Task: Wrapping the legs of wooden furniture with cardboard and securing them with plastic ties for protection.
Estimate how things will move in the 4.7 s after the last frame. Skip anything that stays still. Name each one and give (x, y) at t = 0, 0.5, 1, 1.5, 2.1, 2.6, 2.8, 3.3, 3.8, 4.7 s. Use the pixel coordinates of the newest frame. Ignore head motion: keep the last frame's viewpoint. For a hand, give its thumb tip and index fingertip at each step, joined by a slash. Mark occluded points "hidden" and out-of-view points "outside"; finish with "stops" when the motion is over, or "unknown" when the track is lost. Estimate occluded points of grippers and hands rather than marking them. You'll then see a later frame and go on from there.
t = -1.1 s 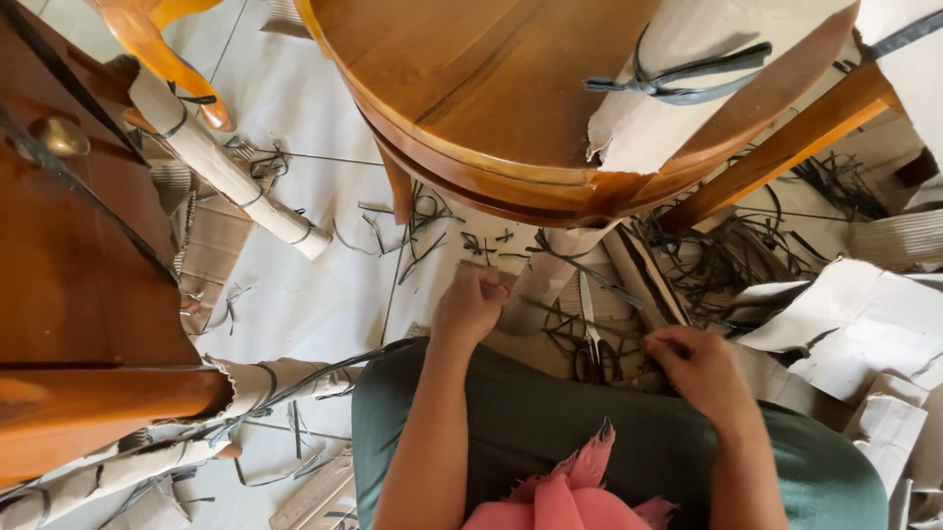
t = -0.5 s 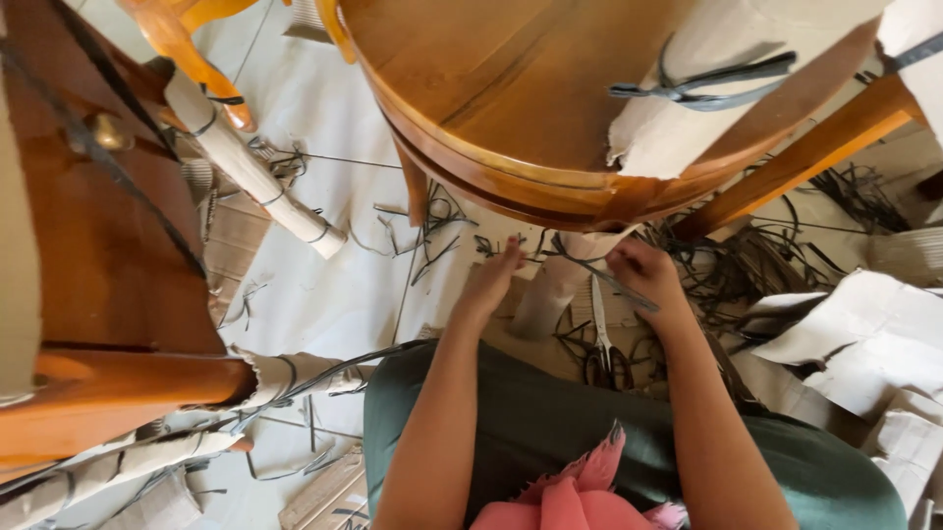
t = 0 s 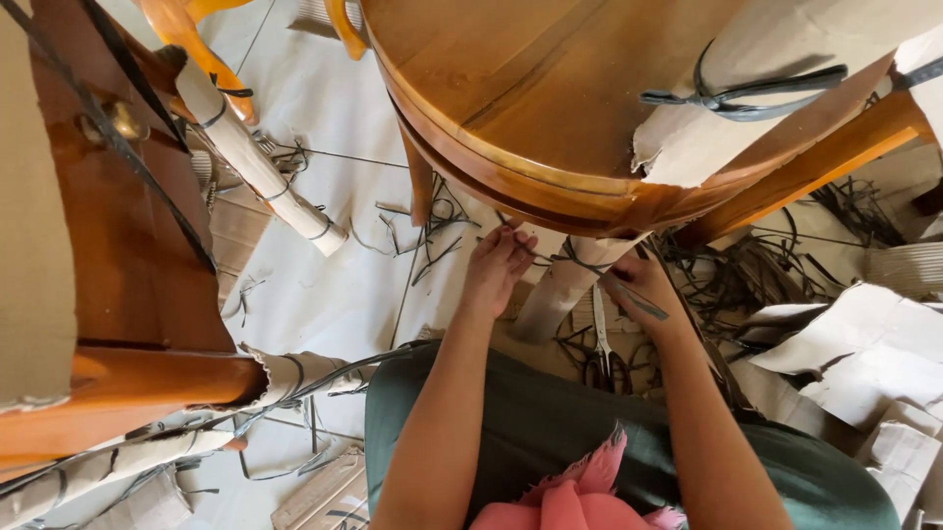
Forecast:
black plastic tie strip: (528, 247) (571, 319) (568, 314) (563, 322) (559, 301) (552, 307) (552, 308) (554, 311) (546, 308) (549, 301)
left hand: (510, 229)/(521, 222) (558, 315)/(566, 313) (564, 309)/(573, 302) (560, 312)/(579, 303) (560, 298)/(554, 303) (555, 313)/(564, 307) (543, 314)/(560, 315) (536, 323)/(552, 316) (545, 318)/(550, 307) (545, 301)/(532, 304)
right hand: (596, 270)/(596, 282) (582, 324)/(583, 318) (563, 341)/(562, 339) (556, 341)/(568, 337) (572, 308)/(569, 309) (567, 309)/(570, 307) (569, 306)/(563, 308) (556, 311)/(560, 309) (569, 303)/(559, 313) (560, 311)/(565, 302)

